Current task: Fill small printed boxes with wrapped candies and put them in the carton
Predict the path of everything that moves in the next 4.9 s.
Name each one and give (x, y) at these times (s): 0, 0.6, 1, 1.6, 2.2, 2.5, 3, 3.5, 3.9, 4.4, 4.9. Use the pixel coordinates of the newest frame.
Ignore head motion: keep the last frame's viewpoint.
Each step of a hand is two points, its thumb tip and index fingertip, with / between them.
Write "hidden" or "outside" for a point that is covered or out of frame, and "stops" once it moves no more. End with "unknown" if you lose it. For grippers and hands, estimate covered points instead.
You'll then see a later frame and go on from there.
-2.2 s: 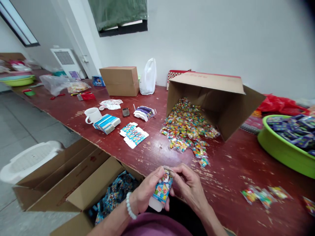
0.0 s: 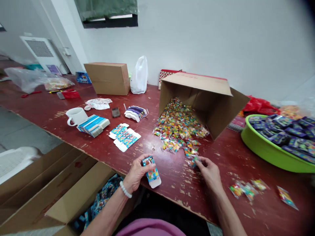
small blue printed box: (152, 171) (164, 181) (162, 190) (158, 191) (157, 193) (157, 194) (158, 195) (159, 196) (158, 198) (158, 200) (156, 196)
colorful wrapped candy packet: (195, 162) (175, 168) (170, 174) hidden hidden hidden hidden hidden hidden hidden hidden
left hand: (157, 165)/(152, 155) (164, 190)/(161, 173) (169, 195)/(170, 179) (159, 173)/(165, 172) (160, 172)/(163, 166) (160, 172)/(164, 166) (159, 171)/(165, 165) (162, 174)/(171, 171) (163, 174)/(168, 165) (164, 177)/(170, 169) (159, 176)/(166, 168)
right hand: (194, 159)/(195, 158) (177, 168)/(178, 167) (174, 173)/(173, 173) (171, 180)/(166, 177) (166, 181)/(164, 185) (165, 180)/(166, 179) (167, 182)/(164, 184) (163, 182)/(164, 185) (162, 181)/(165, 186) (163, 183)/(165, 190) (157, 191)/(158, 186)

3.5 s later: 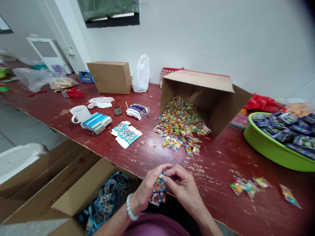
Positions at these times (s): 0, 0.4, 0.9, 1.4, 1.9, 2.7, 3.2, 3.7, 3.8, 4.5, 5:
small blue printed box: (158, 190) (158, 191) (157, 194) (156, 190) (154, 189) (154, 185) (154, 186) (76, 178) (70, 190) hidden hidden
small blue printed box: (129, 136) (129, 136) (129, 136) (129, 136) (129, 136) (129, 136) (129, 136) (129, 136) (129, 136) (131, 136) (136, 144)
left hand: (162, 169)/(171, 167) (162, 169)/(168, 161) (164, 172)/(170, 165) (159, 171)/(166, 164) (158, 171)/(165, 165) (154, 165)/(158, 162) (157, 166)/(160, 163) (87, 164)/(84, 156) (80, 174)/(74, 165) (132, 143)/(128, 138) (134, 144)/(131, 145)
right hand: (163, 177)/(164, 180) (162, 176)/(165, 181) (163, 178)/(165, 184) (157, 185)/(158, 180) (155, 188)/(156, 178) (153, 199)/(155, 167) (151, 198)/(154, 166) (174, 164)/(176, 156) (174, 165)/(176, 157) (173, 166)/(173, 161) (170, 165)/(170, 161)

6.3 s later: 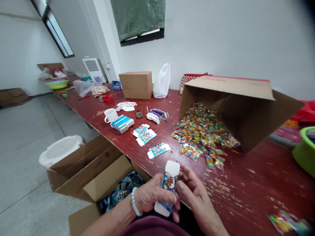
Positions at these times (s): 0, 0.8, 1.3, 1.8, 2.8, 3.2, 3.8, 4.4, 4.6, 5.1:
small blue printed box: (168, 187) (177, 179) (177, 189) (175, 191) (174, 190) (175, 190) (167, 173) (172, 170) (177, 180) (182, 194)
colorful wrapped candy packet: (220, 164) (220, 164) (220, 164) (220, 164) (220, 164) (220, 164) (219, 164) (196, 171) (193, 176) (187, 177)
left hand: (177, 204)/(180, 206) (180, 183)/(173, 160) (177, 174)/(178, 174) (174, 167)/(184, 174) (175, 170)/(185, 170) (178, 169)/(186, 170) (173, 174)/(170, 167) (173, 167)/(164, 165) (178, 179)/(169, 173) (190, 197)/(190, 184)
right hand: (179, 180)/(176, 165) (184, 173)/(188, 165) (184, 173)/(185, 170) (186, 176)/(184, 178) (181, 178)/(181, 183) (182, 178)/(179, 180) (221, 160)/(223, 160) (202, 168)/(203, 169) (198, 170)/(200, 170) (194, 172)/(194, 173)

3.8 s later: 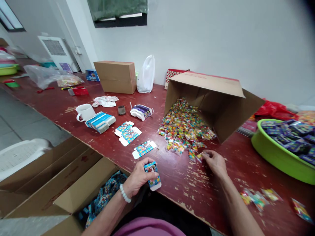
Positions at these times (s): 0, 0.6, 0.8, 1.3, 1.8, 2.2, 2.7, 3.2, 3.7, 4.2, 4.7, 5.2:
small blue printed box: (153, 176) (158, 171) (164, 181) (169, 196) (163, 188) (162, 190) (161, 190) (162, 191) (161, 190) (155, 185) (137, 190) hidden
colorful wrapped candy packet: (200, 157) (182, 169) (180, 176) (174, 179) hidden hidden hidden hidden hidden hidden hidden hidden
left hand: (159, 175)/(156, 167) (160, 168)/(150, 166) (165, 181)/(155, 175) (177, 199)/(176, 183) (162, 166)/(171, 172) (165, 171)/(167, 171) (159, 164)/(169, 169) (161, 166)/(172, 168) (160, 168)/(170, 168) (158, 165)/(163, 164) (140, 172)/(144, 169) (143, 153)/(140, 145)
right hand: (202, 153)/(203, 152) (187, 166)/(188, 165) (184, 169)/(186, 168) (180, 171)/(180, 171) (176, 180)/(174, 177) (170, 179)/(170, 176) (170, 177)/(169, 172) (167, 178)/(166, 177) (168, 177)/(168, 180) (155, 200)/(158, 170) (135, 208)/(141, 172) (163, 171)/(162, 166)

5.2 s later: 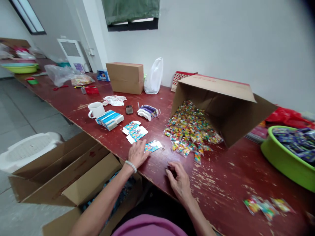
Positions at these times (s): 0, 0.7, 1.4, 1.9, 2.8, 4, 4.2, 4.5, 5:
small blue printed box: (152, 147) (162, 188) (169, 187) (173, 179) (173, 191) (168, 188) (166, 189) (163, 192) (163, 177)
left hand: (149, 151)/(147, 144) (167, 198)/(173, 191) (178, 198)/(180, 193) (178, 184)/(175, 175) (174, 177)/(173, 175) (168, 167)/(180, 181) (166, 168)/(178, 179) (168, 168)/(175, 170) (163, 159)/(168, 160)
right hand: (169, 170)/(168, 164) (170, 168)/(167, 165) (173, 180)/(168, 169) (176, 174)/(171, 173) (179, 173)/(179, 166) (173, 172)/(174, 177) (172, 172)/(173, 177) (171, 178)/(168, 181) (196, 159)/(197, 153)

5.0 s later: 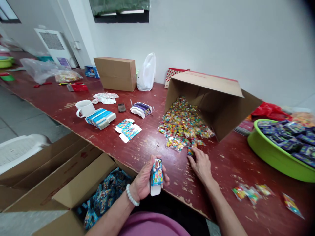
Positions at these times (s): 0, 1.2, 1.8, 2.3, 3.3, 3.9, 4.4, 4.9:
small blue printed box: (157, 174) (165, 176) (163, 181) (161, 184) (161, 185) (159, 187) (157, 181) (156, 182)
colorful wrapped candy packet: (190, 152) (180, 171) hidden hidden hidden hidden hidden hidden
left hand: (156, 157)/(162, 157) (165, 179)/(160, 170) (165, 166)/(172, 171) (163, 167)/(168, 173) (165, 168)/(168, 176) (163, 169)/(166, 181) (159, 165)/(160, 170) (158, 164)/(162, 167)
right hand: (189, 154)/(190, 149) (184, 167)/(183, 171) (178, 174)/(176, 170) (170, 175)/(170, 173) (166, 175)/(167, 174) (168, 177)/(167, 181) (157, 192)/(159, 168) (157, 189)/(156, 166)

